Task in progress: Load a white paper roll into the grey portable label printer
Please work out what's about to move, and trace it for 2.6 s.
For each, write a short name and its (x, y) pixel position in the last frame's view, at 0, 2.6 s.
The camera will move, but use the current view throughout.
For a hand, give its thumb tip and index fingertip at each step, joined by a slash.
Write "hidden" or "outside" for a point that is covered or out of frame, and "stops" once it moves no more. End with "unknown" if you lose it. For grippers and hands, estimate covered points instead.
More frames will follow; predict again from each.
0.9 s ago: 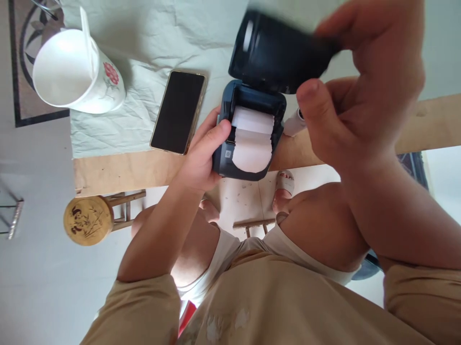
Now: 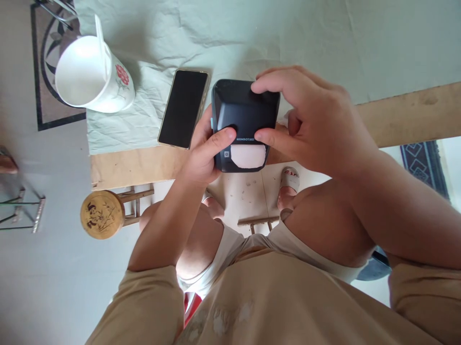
left hand: (233, 120)/(239, 110) (210, 95)/(243, 101)

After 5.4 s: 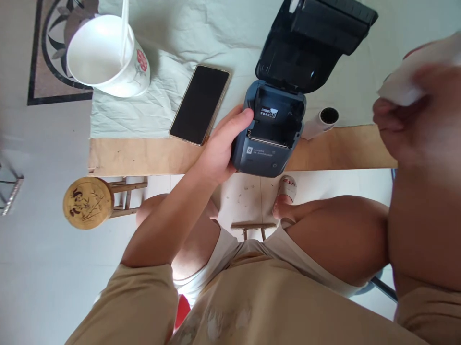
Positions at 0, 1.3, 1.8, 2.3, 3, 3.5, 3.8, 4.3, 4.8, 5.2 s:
white paper roll with wide core: (321, 123) (339, 111) (314, 102) (275, 113) (275, 128) (279, 131) (279, 130) hidden hidden hidden
left hand: (252, 105)/(260, 119) (251, 106)/(265, 118) (252, 106)/(266, 117) (255, 109)/(267, 110) (268, 144)/(256, 91) (267, 153)/(257, 88) (271, 152)/(253, 86) (261, 118)/(267, 107) (236, 104)/(265, 114) (239, 105)/(254, 122)

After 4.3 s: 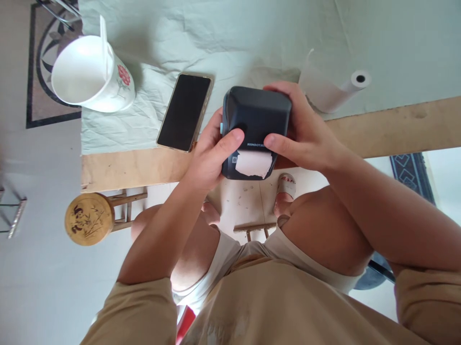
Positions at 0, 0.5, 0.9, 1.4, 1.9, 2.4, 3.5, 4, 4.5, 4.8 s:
white paper roll with narrow core: (344, 91) (344, 91) (344, 91) (344, 91) (344, 91) hidden (343, 90) (348, 96) (397, 55) (366, 80)
white paper roll with wide core: hidden hidden hidden (257, 123) (261, 131) (364, 79) (301, 120) stops
left hand: (235, 122)/(244, 109) (213, 109)/(245, 116) (216, 110)/(234, 125) (233, 111)/(249, 112) (238, 115)/(255, 121) (219, 110)/(241, 115) (228, 115)/(246, 116) stops
right hand: (264, 142)/(261, 96) (260, 141)/(261, 95) (265, 151)/(264, 93) (326, 72)/(327, 69) (261, 141)/(266, 132) (344, 91)/(339, 86) (327, 109)/(335, 68) (326, 107)/(345, 82) (368, 86)/(409, 37) (368, 77)/(363, 58)

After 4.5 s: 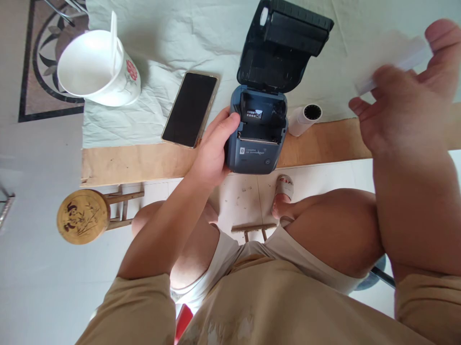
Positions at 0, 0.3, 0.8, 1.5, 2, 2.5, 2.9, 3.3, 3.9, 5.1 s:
white paper roll with narrow core: (393, 62) (364, 84) (368, 82) (276, 110) (259, 127) (263, 130) hidden hidden hidden (264, 125)
left hand: (236, 110)/(254, 114) (237, 110)/(255, 111) (237, 108)/(253, 115) (238, 110)/(250, 116) (237, 113)/(249, 115) (256, 150)/(238, 88) (259, 149)/(240, 89) (248, 121)/(258, 112) (227, 108)/(252, 112) (249, 115)/(260, 107)
right hand: (366, 90)/(402, 47) (366, 82)/(361, 64) (364, 80)/(354, 72) (279, 116)/(281, 117) (264, 134)/(264, 142) (320, 106)/(347, 31) (312, 115)/(312, 78) (275, 140)/(275, 110) (279, 139)/(277, 111) (272, 121)/(272, 117)

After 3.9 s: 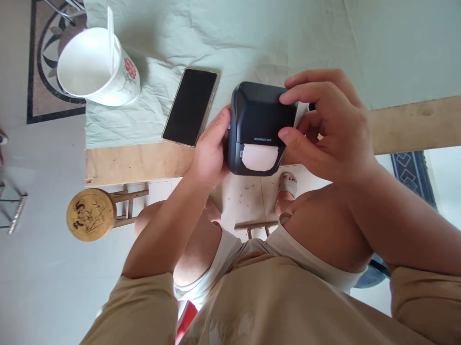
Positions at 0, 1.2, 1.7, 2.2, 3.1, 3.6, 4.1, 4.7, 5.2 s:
white paper roll with narrow core: hidden (266, 122) (329, 102) (382, 75) (369, 91) stops
white paper roll with wide core: (308, 108) (308, 108) (308, 108) (308, 108) (307, 108) (347, 84) (284, 104) (264, 130) (269, 129)
left hand: (228, 105)/(254, 109) (250, 112)/(263, 103) (247, 109)/(259, 106) (250, 110)/(262, 114) (251, 113)/(259, 114) (248, 112)/(259, 112) (250, 110)/(261, 114) (265, 138)/(256, 92) (261, 154)/(240, 77)
right hand: (282, 137)/(280, 107) (275, 117)/(274, 113) (323, 125)/(331, 67) (345, 99)/(353, 88) (297, 126)/(295, 97) (366, 54)/(344, 59) (287, 120)/(283, 104) (268, 154)/(265, 150) (310, 98)/(339, 21)

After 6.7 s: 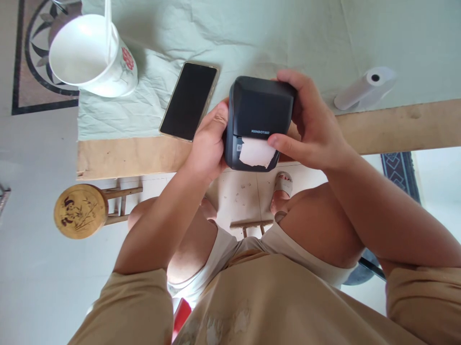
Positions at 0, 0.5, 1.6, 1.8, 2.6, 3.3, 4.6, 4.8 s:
white paper roll with narrow core: (360, 90) (360, 90) (360, 90) (360, 90) (360, 90) (362, 88) (272, 101) (262, 112)
white paper roll with wide core: hidden (263, 124) (290, 122) (330, 83) (314, 106) (307, 111) hidden hidden
left hand: (225, 97)/(240, 119) (237, 96)/(257, 104) (244, 103)/(251, 95) (238, 98)/(245, 90) (238, 100)/(247, 93) (240, 102)/(247, 93) stops
right hand: (267, 142)/(272, 80) (283, 120)/(298, 85) (296, 132)/(297, 92) (321, 93)/(318, 77) (297, 123)/(310, 94) (334, 106)/(366, 62) (270, 112)/(269, 107) (276, 107)/(271, 116)

